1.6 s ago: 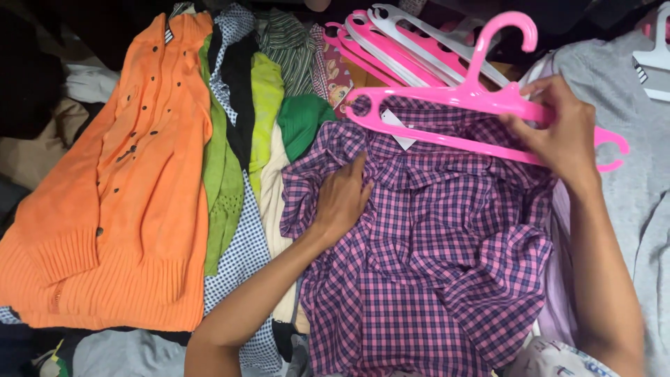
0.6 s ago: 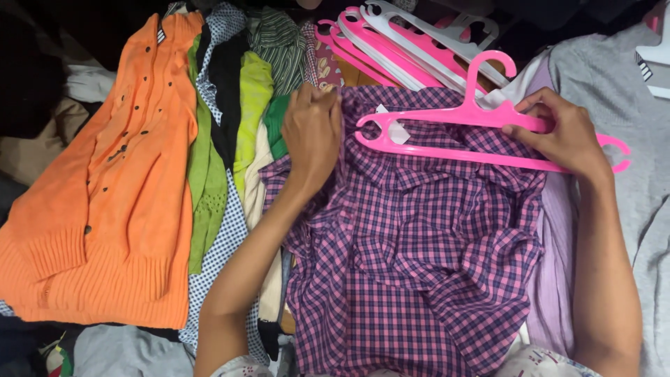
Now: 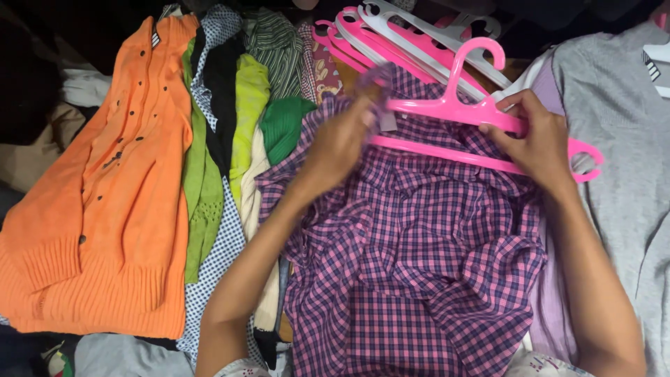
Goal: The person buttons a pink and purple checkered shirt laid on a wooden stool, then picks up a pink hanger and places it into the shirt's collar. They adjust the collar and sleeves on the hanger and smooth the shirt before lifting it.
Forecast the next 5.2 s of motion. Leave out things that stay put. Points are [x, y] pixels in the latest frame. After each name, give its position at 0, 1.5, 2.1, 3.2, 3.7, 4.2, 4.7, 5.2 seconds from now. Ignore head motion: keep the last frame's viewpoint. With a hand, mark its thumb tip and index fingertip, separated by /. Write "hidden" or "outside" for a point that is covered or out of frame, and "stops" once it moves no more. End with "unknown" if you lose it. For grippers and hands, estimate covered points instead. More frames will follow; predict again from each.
pink and purple checkered shirt: [408, 228] [404, 226] [406, 225] [414, 223] [421, 221] [424, 219] [424, 215] [408, 207]
pink plastic hanger: [463, 113] [455, 114] [436, 111] [421, 104] [415, 116] [406, 89] [404, 93] [404, 73]
left hand: [368, 110]/[378, 117] [361, 113]/[347, 74] [355, 118]/[348, 109] [341, 110]/[333, 97] [343, 112]/[333, 97] [334, 97]/[322, 89] [333, 99]/[320, 94] [330, 94]/[316, 91]
right hand: [483, 126]/[502, 110] [470, 127]/[492, 110] [542, 95]/[540, 92] [565, 93]/[569, 105] [583, 87]/[584, 95] [578, 96]/[601, 125] [583, 103]/[580, 99] [463, 196]/[451, 178]

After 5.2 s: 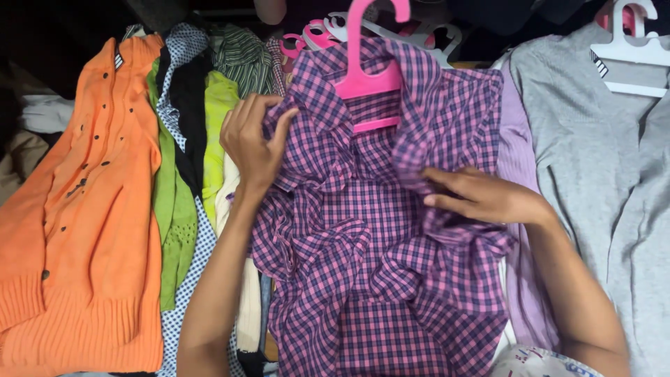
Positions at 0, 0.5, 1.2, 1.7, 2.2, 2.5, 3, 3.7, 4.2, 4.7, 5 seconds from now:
pink and purple checkered shirt: [382, 215] [380, 225] [380, 224] [380, 222] [379, 222] [378, 222] [377, 209] [378, 219] [378, 213] [377, 213] [376, 228]
pink plastic hanger: [366, 84] [405, 120] [399, 115] [402, 110] [406, 114] [410, 117] [448, 87] [400, 108] [356, 78] [357, 78] [362, 102]
left hand: [296, 108]/[282, 106] [317, 132]/[312, 125] [317, 131]/[310, 124] [296, 114]/[286, 115] [294, 132]/[298, 135] [304, 136]/[318, 124] [249, 111]/[257, 101] [320, 129]/[312, 117] [279, 104]/[276, 87] [290, 103]/[275, 102] [310, 116]/[291, 105]
right hand: [434, 199]/[422, 183] [468, 118]/[472, 117] [485, 105]/[470, 106] [500, 98]/[491, 109] [500, 101]/[505, 108] [502, 101]/[505, 109] [527, 88]/[529, 98] [506, 94]/[498, 108] [483, 103]/[511, 81] [496, 105]/[479, 105] [467, 121]/[465, 106]

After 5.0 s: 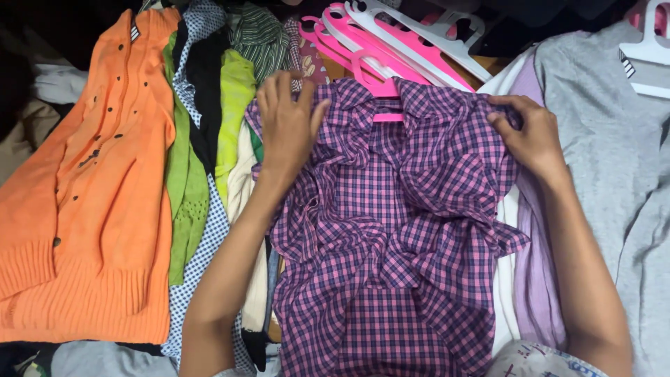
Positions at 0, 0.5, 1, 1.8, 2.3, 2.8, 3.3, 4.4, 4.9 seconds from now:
pink and purple checkered shirt: [389, 218] [389, 217] [386, 204] [385, 214] [385, 218] [386, 218] [388, 208] stops
pink plastic hanger: [383, 89] [382, 94] [396, 60] [394, 72] stops
left hand: [331, 100]/[312, 87] [323, 136]/[298, 87] [311, 111]/[315, 93] [360, 190]/[374, 164] [351, 197]/[346, 191] [358, 196]/[345, 188] [351, 192]/[343, 177] [379, 196]/[375, 197] [374, 187]/[373, 183]
right hand: [489, 114]/[489, 100] [482, 124]/[479, 110] [480, 122]/[497, 87] [432, 202]/[411, 168] [410, 192]/[416, 179] [422, 205]/[428, 173] [418, 204]/[418, 192] [414, 175]/[414, 175] [387, 182]/[388, 176]

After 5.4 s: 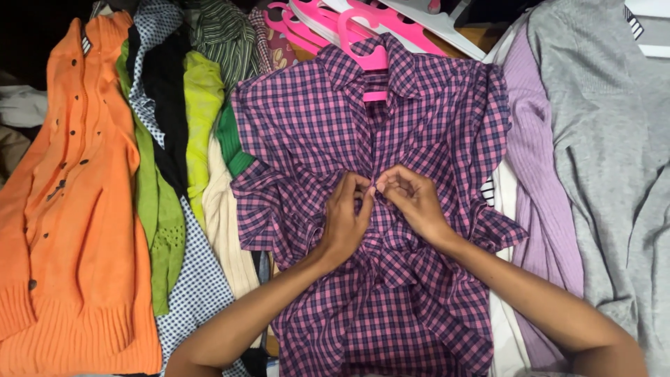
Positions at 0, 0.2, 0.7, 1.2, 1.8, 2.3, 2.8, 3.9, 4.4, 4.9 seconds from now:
pink and purple checkered shirt: [379, 207] [377, 206] [378, 205] [379, 205] [378, 205] [380, 207] [378, 211] [374, 219] stops
left hand: [371, 190]/[369, 187] [372, 189]/[369, 185] [369, 191]/[372, 183] [373, 199]/[373, 183] [366, 191]/[371, 183] [369, 198]/[376, 180] [379, 213]/[370, 170] [366, 234]/[377, 214] [368, 237]/[355, 221] [367, 232]/[362, 217]
right hand: [380, 186]/[379, 182] [380, 187]/[379, 180] [385, 188]/[383, 178] [382, 195]/[384, 183] [382, 189]/[383, 186] [387, 183]/[387, 176] [385, 174]/[376, 155] [399, 224]/[404, 208] [433, 212]/[426, 194] [388, 221]/[385, 211]

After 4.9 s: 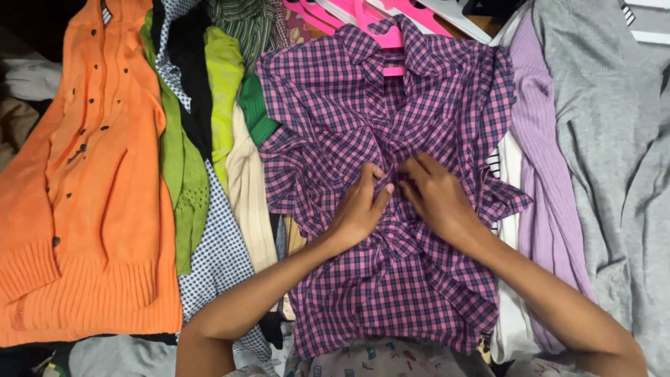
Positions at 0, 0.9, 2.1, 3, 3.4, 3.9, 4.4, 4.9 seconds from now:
pink and purple checkered shirt: [392, 183] [396, 174] stops
left hand: [389, 191]/[382, 179] [395, 188]/[392, 184] [403, 193]/[398, 188] [397, 185]/[399, 178] [403, 187]/[407, 180] stops

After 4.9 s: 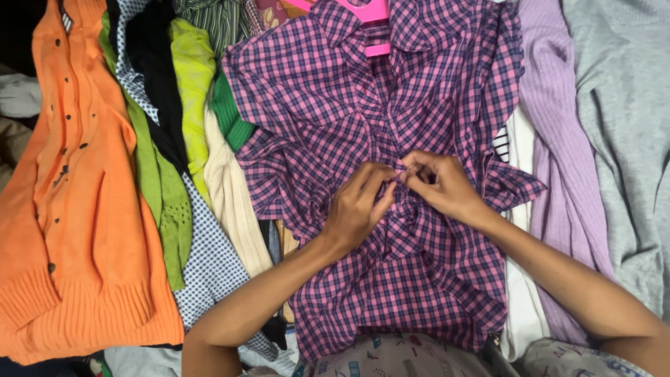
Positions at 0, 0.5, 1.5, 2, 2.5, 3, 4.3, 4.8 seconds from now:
pink and purple checkered shirt: [392, 171] [392, 169] [388, 176] [385, 185] [386, 188] [388, 176] stops
left hand: [392, 184]/[393, 180] [410, 203]/[402, 179] [387, 270]/[407, 249] [341, 256]/[381, 240] [386, 229]/[386, 234] [385, 228]/[402, 213] [390, 219]/[401, 220] [389, 217]/[399, 215]
right hand: [407, 179]/[400, 175] [418, 136]/[414, 133] [436, 261]/[444, 248] [485, 218]/[503, 223] [441, 232]/[455, 239] [423, 229]/[416, 218] [407, 215]/[398, 215] [407, 215]/[399, 216]

